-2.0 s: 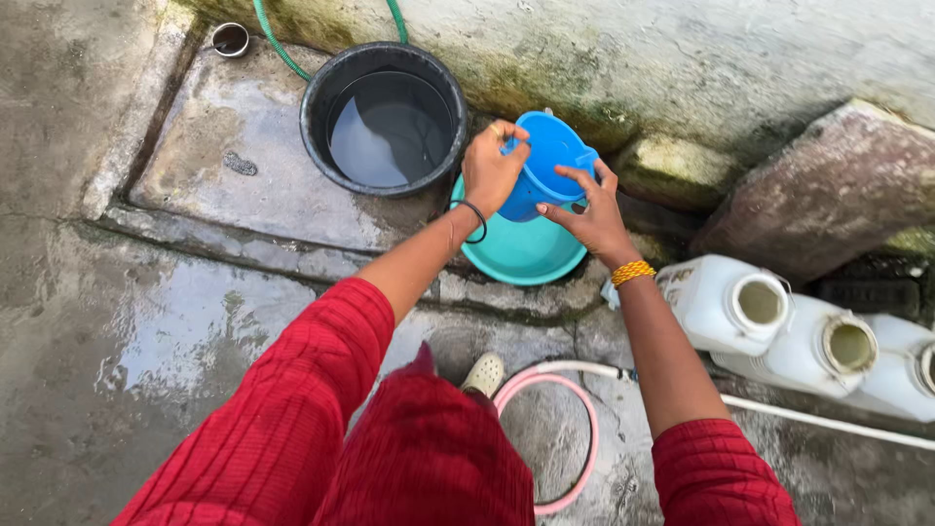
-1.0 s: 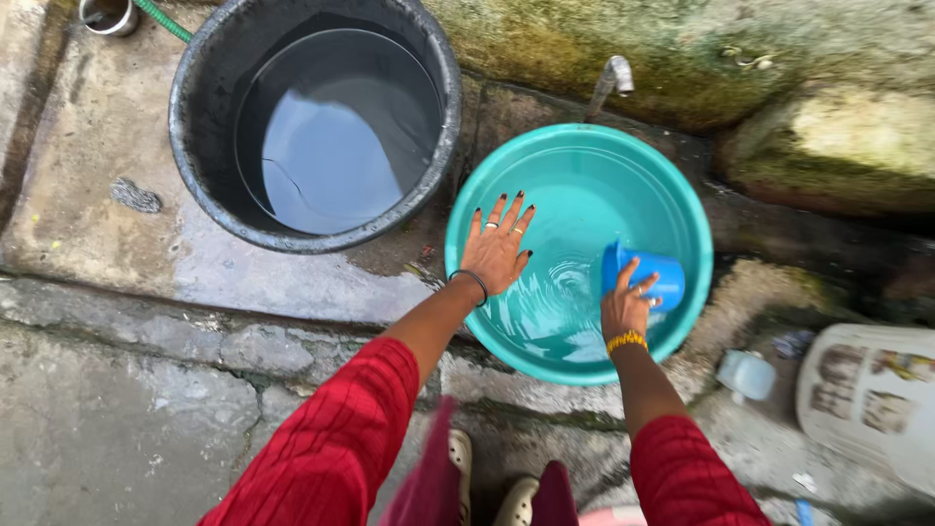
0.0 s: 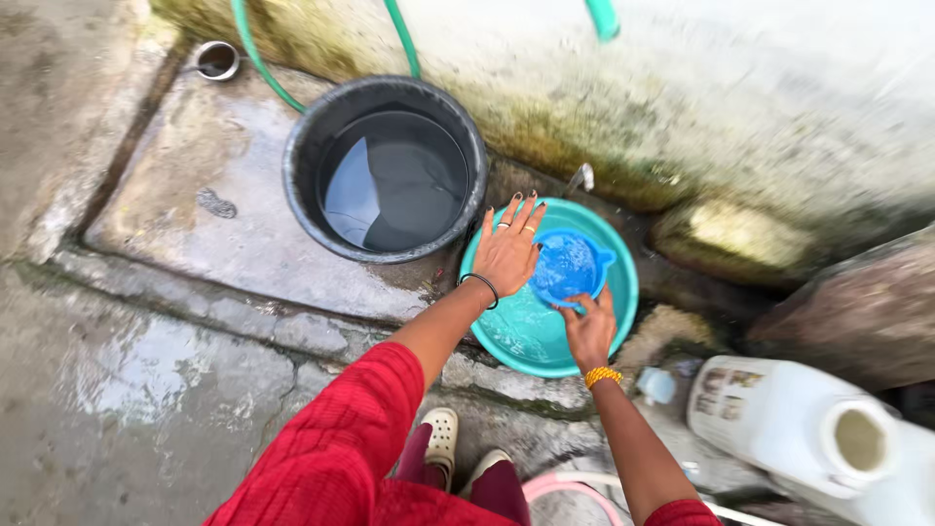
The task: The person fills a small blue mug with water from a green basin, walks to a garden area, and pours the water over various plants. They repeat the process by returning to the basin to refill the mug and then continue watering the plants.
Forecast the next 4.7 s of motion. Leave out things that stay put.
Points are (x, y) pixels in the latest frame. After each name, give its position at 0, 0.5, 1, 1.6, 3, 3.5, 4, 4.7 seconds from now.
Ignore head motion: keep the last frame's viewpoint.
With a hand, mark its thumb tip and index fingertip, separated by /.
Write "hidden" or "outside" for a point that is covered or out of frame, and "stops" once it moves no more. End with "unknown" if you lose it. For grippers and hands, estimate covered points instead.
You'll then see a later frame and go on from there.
small blue plastic mug: (567, 269) (514, 219) outside outside hidden hidden hidden hidden
left hand: (536, 247)/(542, 204) (391, 217)/(345, 132) outside outside unknown
right hand: (557, 306)/(568, 302) (520, 300)/(556, 280) outside outside unknown

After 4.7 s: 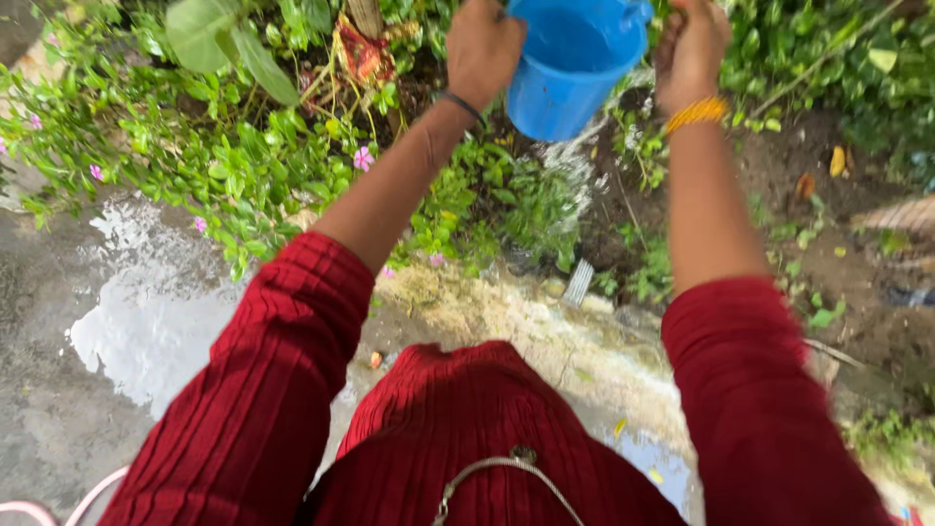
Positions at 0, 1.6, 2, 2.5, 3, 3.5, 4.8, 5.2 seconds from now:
small blue plastic mug: (573, 61) (769, 124) (588, 101) (480, 70) (360, 36) (401, 107) (424, 114) (483, 118)
left hand: (513, 24)/(504, 39) (763, 63)/(738, 80) (562, 57)/(558, 49) unknown
right hand: outside/(677, 9) (865, 158)/(860, 154) (628, 132)/(612, 122) (468, 39)/(448, 35) (434, 10)/(418, 13) (475, 94)/(452, 81) (496, 100)/(472, 91) (565, 121)/(542, 105)

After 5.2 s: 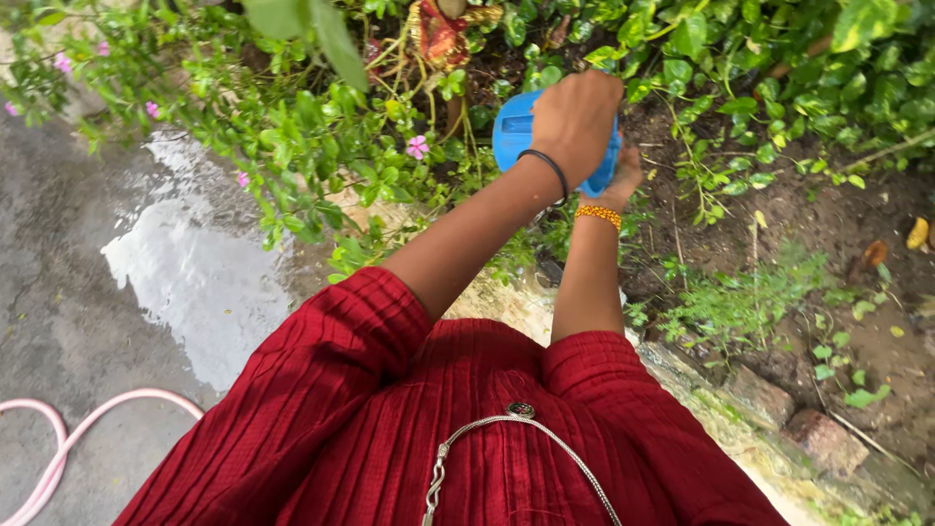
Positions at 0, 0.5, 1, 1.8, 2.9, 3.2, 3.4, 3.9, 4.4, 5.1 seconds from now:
small blue plastic mug: (552, 139) (634, 140) (533, 138) (450, 138) (421, 118) (442, 121) (442, 115) (459, 100) (435, 125) (435, 104)
left hand: (600, 116)/(602, 107) (619, 106)/(622, 95) (526, 98)/(524, 92) (433, 102)/(430, 95) (435, 106)/(439, 84) (428, 101)/(426, 85) (424, 98)/(419, 70) (428, 94)/(411, 59) (449, 119)/(452, 103) (405, 95)/(392, 65)
right hand: (633, 147)/(613, 125) (715, 145)/(703, 124) (595, 113)/(574, 98) (521, 99)/(505, 86) (496, 113)/(482, 98) (507, 103)/(496, 90) (533, 91)/(510, 80) (554, 115)/(532, 104) (531, 113)/(513, 104) (540, 107)/(524, 97)

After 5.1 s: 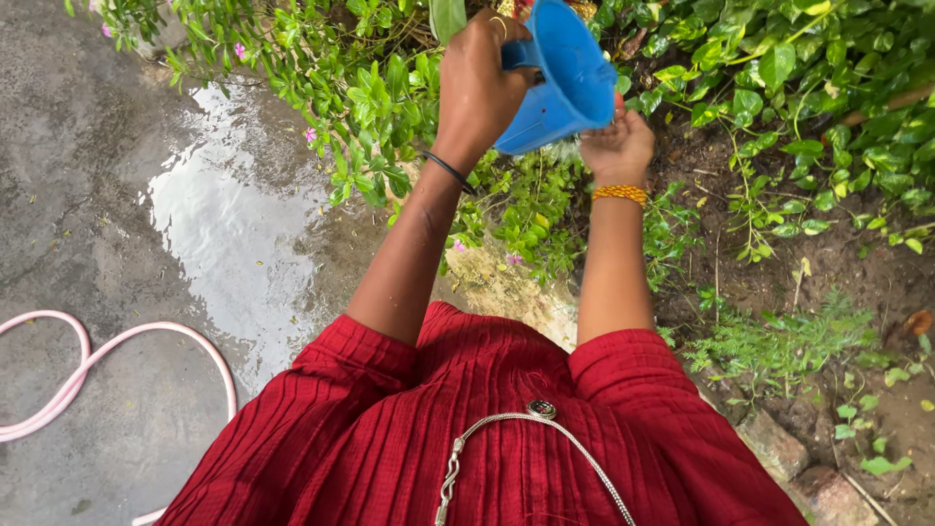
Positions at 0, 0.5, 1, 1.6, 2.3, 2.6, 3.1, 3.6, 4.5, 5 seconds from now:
small blue plastic mug: (555, 85) (667, 116) (752, 99) (749, 130) (525, 99) (401, 88) (226, 21) outside outside outside
left hand: (528, 71)/(523, 38) (667, 106)/(685, 81) (815, 120)/(826, 113) (725, 105)/(738, 73) (520, 90)/(523, 75) (390, 72)/(390, 65) (265, 23)/(263, 18) outside outside outside
right hand: (631, 110)/(618, 97) (724, 151)/(713, 130) (780, 164)/(771, 142) (816, 147)/(802, 140) (611, 95)/(592, 81) (516, 70)/(499, 62) (410, 66)/(397, 53) outside outside outside

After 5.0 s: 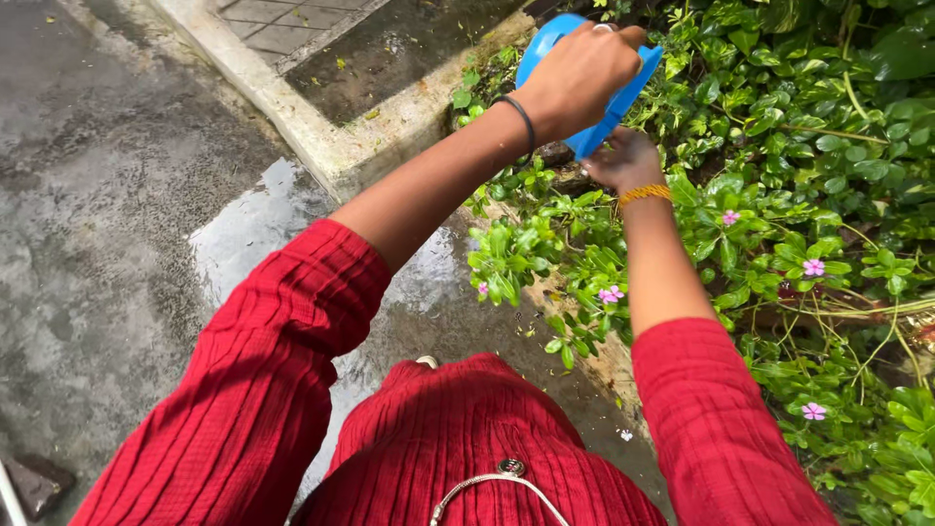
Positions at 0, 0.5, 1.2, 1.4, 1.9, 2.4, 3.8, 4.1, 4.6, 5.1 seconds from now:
small blue plastic mug: (584, 80) (600, 16) (779, 172) (824, 203) (870, 262) (930, 398) outside outside outside outside
left hand: (594, 84)/(606, 80) (609, 29)/(610, 16) (757, 152)/(765, 138) (806, 189)/(812, 179) (879, 307)/(884, 299) (885, 399)/(910, 410) outside outside outside outside
right hand: (615, 128)/(600, 124) (615, 73)/(606, 66) (806, 220)/(787, 217) (834, 240)/(812, 237) (836, 284)/(831, 283) (860, 414)/(841, 402) outside outside outside outside

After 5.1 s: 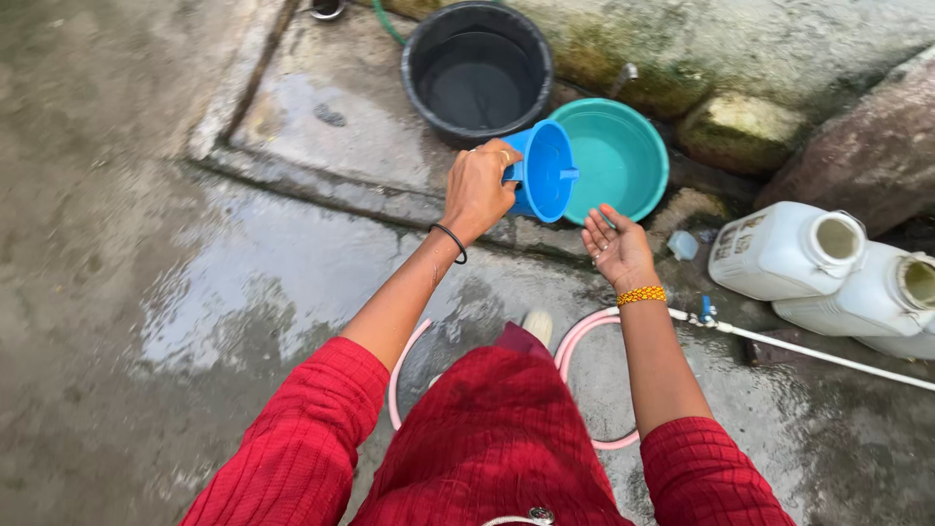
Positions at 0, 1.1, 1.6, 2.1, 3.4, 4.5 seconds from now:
small blue plastic mug: (532, 171) (625, 108) (623, 146) (616, 189) (693, 14) (388, 155)
left hand: (512, 181)/(518, 159) (615, 103)/(611, 92) (597, 111)/(595, 96) (570, 131)/(574, 108) outside (373, 185)/(356, 188)
right hand: (610, 213)/(602, 208) (629, 121)/(640, 113) (611, 156)/(622, 158) (598, 197)/(602, 194) (690, 56)/(700, 44) (426, 192)/(426, 173)

